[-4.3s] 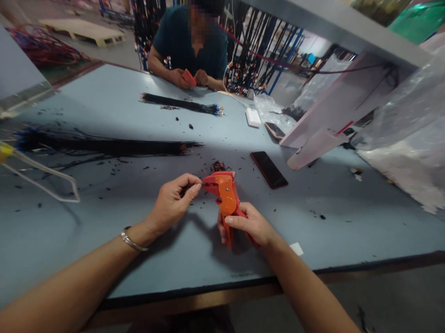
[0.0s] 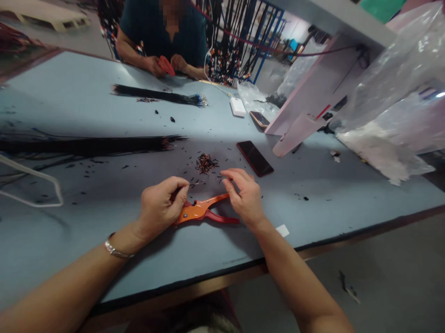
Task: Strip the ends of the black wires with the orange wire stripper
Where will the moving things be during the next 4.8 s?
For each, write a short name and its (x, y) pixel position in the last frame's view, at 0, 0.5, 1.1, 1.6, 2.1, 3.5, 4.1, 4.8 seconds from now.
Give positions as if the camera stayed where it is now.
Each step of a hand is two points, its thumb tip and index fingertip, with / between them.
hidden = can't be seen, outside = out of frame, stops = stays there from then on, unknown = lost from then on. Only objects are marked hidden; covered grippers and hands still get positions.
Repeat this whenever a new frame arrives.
orange wire stripper: (200, 211) (197, 213) (234, 176) (217, 183) (200, 202) (202, 199) (203, 192) (228, 175)
short black wire: (190, 185) (176, 172) (172, 170) (178, 175) hidden hidden hidden (184, 176)
left hand: (186, 187)/(188, 191) (173, 175)/(175, 178) (170, 173)/(171, 177) (176, 176)/(177, 180) (191, 189)/(187, 190) (200, 199)/(196, 201) (198, 194)/(193, 201) (184, 179)/(185, 182)
right hand: (226, 179)/(220, 178) (205, 233)/(201, 199) (238, 188)/(218, 180) (214, 209)/(198, 189) (209, 211)/(201, 190) (211, 203)/(209, 198) (211, 203)/(211, 199) (228, 188)/(213, 186)

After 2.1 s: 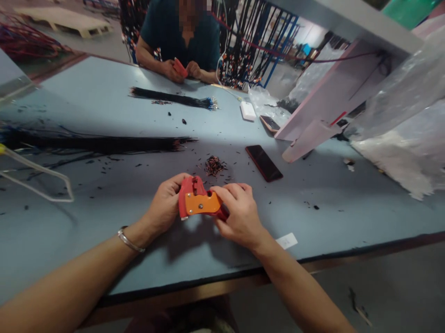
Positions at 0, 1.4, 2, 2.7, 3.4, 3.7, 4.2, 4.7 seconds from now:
orange wire stripper: (209, 203) (210, 200) (211, 193) (238, 178) (226, 185) (222, 188) (220, 190) (220, 192)
left hand: (200, 189)/(197, 191) (209, 200)/(205, 201) (207, 195)/(202, 201) (194, 179)/(195, 182) (192, 175)/(192, 178) (192, 177)/(193, 180) (192, 180)/(194, 184) (194, 181)/(194, 186)
right hand: (217, 213)/(210, 191) (219, 205)/(217, 200) (219, 205)/(219, 200) (237, 191)/(222, 188) (228, 213)/(221, 198) (229, 215)/(217, 205) (225, 216)/(212, 207) (222, 213)/(216, 211)

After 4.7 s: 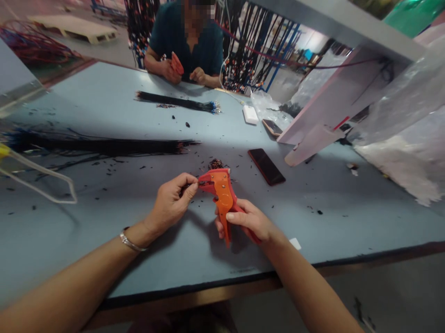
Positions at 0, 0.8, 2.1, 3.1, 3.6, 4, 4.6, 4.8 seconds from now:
right hand: (226, 216)/(219, 214) (225, 217)/(222, 217) (222, 225)/(220, 221) (223, 225)/(219, 221) (221, 224)/(220, 222) (215, 221)/(217, 227) (209, 219)/(215, 225) (207, 217)/(216, 227)

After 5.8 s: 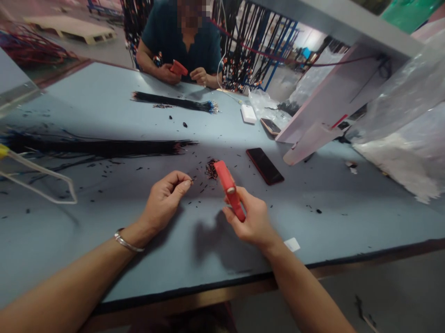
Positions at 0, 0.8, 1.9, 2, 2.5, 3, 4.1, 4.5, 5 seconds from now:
orange wire stripper: (230, 188) (223, 196) (219, 199) (218, 201) (220, 201) (217, 201) (214, 198) stops
short black wire: (191, 180) (193, 186) (192, 189) (191, 189) (191, 190) (190, 186) stops
left hand: (189, 181)/(189, 186) (192, 185)/(190, 193) (193, 188)/(190, 195) (193, 189)/(191, 194) (193, 188)/(189, 196) (193, 186)/(189, 192) stops
right hand: (226, 211)/(224, 199) (225, 221)/(217, 213) (218, 222)/(218, 221) (217, 223)/(218, 223) (218, 224)/(220, 226) (210, 224)/(217, 231) (209, 225)/(208, 223) (208, 224)/(208, 222) (202, 220)/(211, 231)

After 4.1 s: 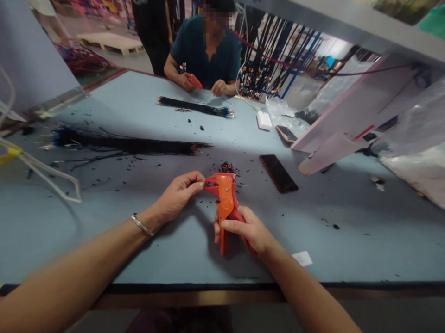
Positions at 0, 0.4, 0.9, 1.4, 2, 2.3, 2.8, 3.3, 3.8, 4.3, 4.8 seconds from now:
orange wire stripper: (226, 198) (226, 199) (225, 200) (245, 187) (216, 209) (219, 204) (231, 189) (223, 193) (214, 200) (216, 203) (217, 198)
short black wire: (204, 183) (204, 182) (204, 182) (202, 177) (206, 179) (203, 184) (196, 191) (200, 194) hidden hidden hidden
left hand: (207, 183)/(201, 190) (207, 182)/(201, 189) (206, 183)/(202, 188) (204, 176)/(201, 181) (211, 181)/(205, 184) (215, 190)/(211, 191) (206, 188)/(204, 195) (205, 194)/(204, 200) (207, 197)/(206, 202) (210, 198)/(211, 197) (220, 197)/(213, 200)
right hand: (220, 223)/(218, 222) (219, 222)/(219, 221) (214, 218)/(220, 230) (236, 207)/(231, 200) (226, 211)/(222, 197) (225, 211)/(222, 194) (226, 211)/(220, 204) (215, 217)/(213, 211) (219, 219)/(214, 205) (226, 212)/(224, 193) (224, 210)/(223, 201)

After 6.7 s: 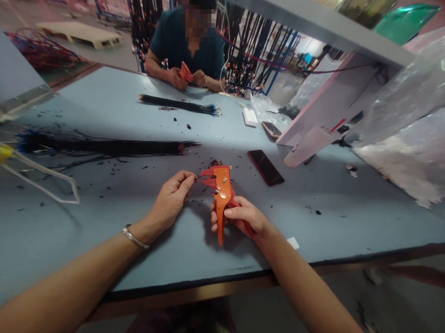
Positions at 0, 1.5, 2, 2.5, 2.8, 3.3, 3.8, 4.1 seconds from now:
right hand: (225, 214)/(214, 210) (222, 214)/(213, 212) (221, 216)/(214, 214) (221, 216)/(217, 218) (218, 217)/(217, 220) (218, 219)/(217, 222) (216, 219)/(215, 225) (215, 221)/(212, 224)

